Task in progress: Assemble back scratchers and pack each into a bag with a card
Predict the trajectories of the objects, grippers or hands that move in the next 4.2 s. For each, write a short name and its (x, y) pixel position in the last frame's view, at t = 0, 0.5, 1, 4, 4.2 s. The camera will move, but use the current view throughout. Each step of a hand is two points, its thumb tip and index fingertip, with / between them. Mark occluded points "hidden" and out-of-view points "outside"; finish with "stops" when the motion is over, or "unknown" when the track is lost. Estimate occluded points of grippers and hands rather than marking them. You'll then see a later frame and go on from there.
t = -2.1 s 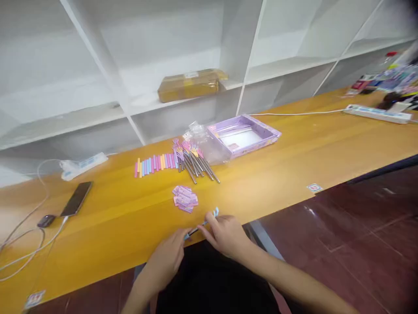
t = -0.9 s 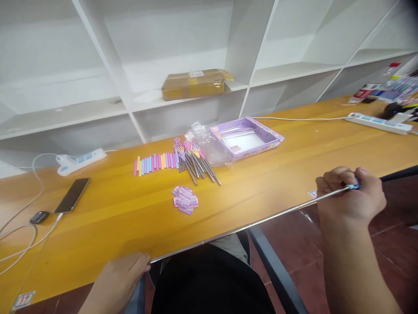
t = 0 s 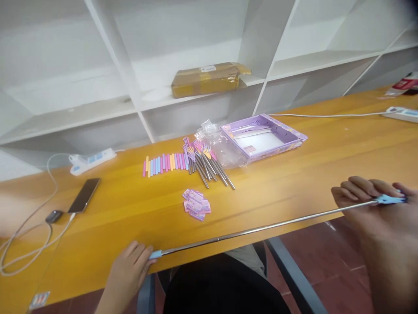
blue telescopic back scratcher: (261, 229) (236, 214) (213, 224) (261, 225) (222, 243)
left hand: (153, 254)/(153, 249) (194, 241)/(199, 229) (205, 234)/(207, 228) (187, 254)/(185, 270) (213, 246)/(211, 258)
right hand: (391, 183)/(399, 201) (292, 168)/(272, 181) (240, 193)/(230, 218) (321, 179)/(303, 190) (248, 212)/(233, 237)

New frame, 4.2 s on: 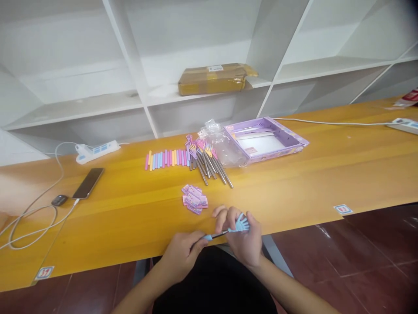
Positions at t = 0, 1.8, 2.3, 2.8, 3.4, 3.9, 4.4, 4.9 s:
blue telescopic back scratcher: (217, 235) (260, 232) (284, 235) (266, 224) (177, 214) (178, 216) (178, 214) hidden
clear plastic bag: hidden hidden hidden hidden hidden (222, 144) (224, 143) (160, 205)
left hand: (208, 237)/(206, 249) (150, 247)/(141, 255) (149, 251)/(142, 257) (167, 255)/(162, 259) (171, 225)/(169, 239) stops
right hand: (243, 207)/(228, 229) outside unknown

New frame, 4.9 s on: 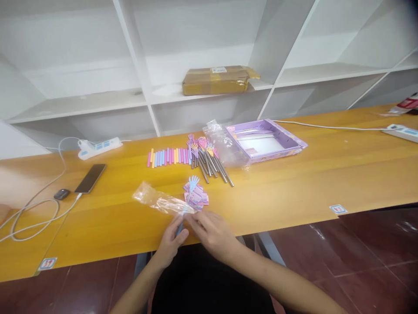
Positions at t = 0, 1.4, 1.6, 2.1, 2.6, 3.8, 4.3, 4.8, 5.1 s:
blue telescopic back scratcher: hidden (220, 225) (221, 225) (219, 225) (203, 224) (183, 220) (177, 205) (183, 208) (188, 206)
clear plastic bag: (163, 201) (155, 206) (156, 204) (156, 203) (167, 208) (171, 214) (176, 205) (179, 204) (184, 199)
right hand: (193, 225)/(183, 219) (228, 228)/(220, 225) (227, 228)/(220, 225) (226, 229)/(219, 225) (211, 229)/(208, 213) (210, 240)/(214, 224) (211, 222)/(201, 213) (204, 236)/(202, 235) (202, 229)/(203, 229)

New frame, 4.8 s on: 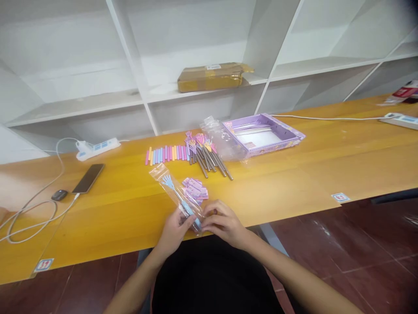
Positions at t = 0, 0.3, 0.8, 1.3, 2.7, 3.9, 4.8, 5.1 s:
blue telescopic back scratcher: (182, 201) (186, 199) (185, 200) (190, 202) (202, 257) (203, 253) (207, 247) (207, 249)
clear plastic bag: (177, 197) (182, 192) (182, 195) (187, 197) (201, 250) (203, 249) (207, 243) (207, 244)
small pink and purple card: hidden hidden hidden hidden hidden (198, 190) (198, 194) (197, 199)
left hand: (194, 214)/(195, 210) (204, 226)/(199, 213) (202, 223)/(197, 221) (204, 226)/(199, 224) (188, 204)/(190, 205) (190, 207)/(194, 197) (187, 213)/(192, 193) (187, 212)/(194, 191)
right hand: (203, 228)/(202, 227) (201, 221)/(202, 221) (203, 216)/(201, 211) (203, 219)/(207, 226) (197, 198)/(194, 194) (203, 189)/(205, 189) (205, 193)/(198, 191) (206, 198)/(196, 195)

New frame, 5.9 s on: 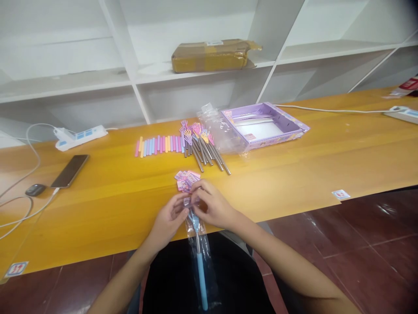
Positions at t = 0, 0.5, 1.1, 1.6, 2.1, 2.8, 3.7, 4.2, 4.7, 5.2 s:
blue telescopic back scratcher: (199, 256) (201, 261) (240, 206) (250, 119) hidden hidden hidden hidden hidden hidden
clear plastic bag: (199, 250) (200, 254) (243, 199) (249, 113) hidden hidden hidden hidden hidden hidden
small pink and purple card: (189, 202) (191, 203) (259, 161) (243, 85) hidden hidden hidden hidden hidden hidden
pink handle sleeve: (137, 148) (137, 148) (137, 148) (137, 148) (137, 148) (137, 148) (137, 148) (129, 146) (181, 216) (184, 215)
metal scratcher rod with pink claw: hidden hidden hidden hidden hidden hidden hidden (215, 146) (250, 212) (239, 211)
left hand: (190, 207)/(190, 193) (186, 205)/(189, 203) (199, 223)/(202, 204) (202, 224)/(208, 213) (204, 228)/(211, 228) (168, 189)/(175, 190) (132, 149)/(131, 148) (133, 147)/(132, 149) (175, 219)/(185, 211) (181, 219)/(191, 211)
right hand: (193, 204)/(193, 205) (192, 205)/(198, 201) (236, 212)/(235, 213) (241, 116)/(248, 112) unknown

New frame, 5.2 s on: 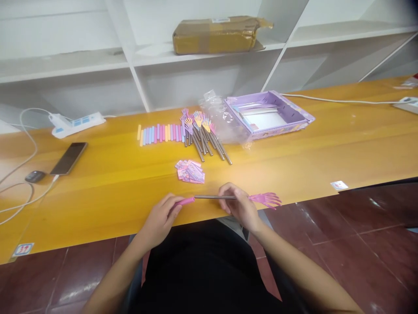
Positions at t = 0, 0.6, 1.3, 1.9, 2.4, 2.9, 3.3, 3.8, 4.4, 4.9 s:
pink handle sleeve: (184, 202) (184, 205) (180, 210) (170, 203) (170, 205) (169, 207) (170, 206) (182, 214) (107, 209) (94, 212)
metal scratcher rod with pink claw: (238, 198) (235, 198) (232, 207) (213, 190) (203, 195) (195, 199) (194, 200) (205, 205) (238, 188) (236, 191)
left hand: (181, 206)/(191, 199) (182, 207)/(191, 202) (183, 212)/(191, 210) (175, 202)/(175, 201) (175, 205)/(174, 204) (177, 206)/(173, 208) (177, 206)/(174, 210) (184, 214)/(191, 208) (110, 206)/(114, 203) (77, 211)/(86, 210)
right hand: (232, 188)/(219, 197) (231, 185)/(221, 198) (227, 194)/(217, 209) (244, 174)/(238, 177) (225, 185)/(220, 183) (209, 193)/(205, 190) (207, 192)/(202, 191) (214, 195)/(206, 206) (346, 159)/(352, 173) (347, 163)/(348, 163)

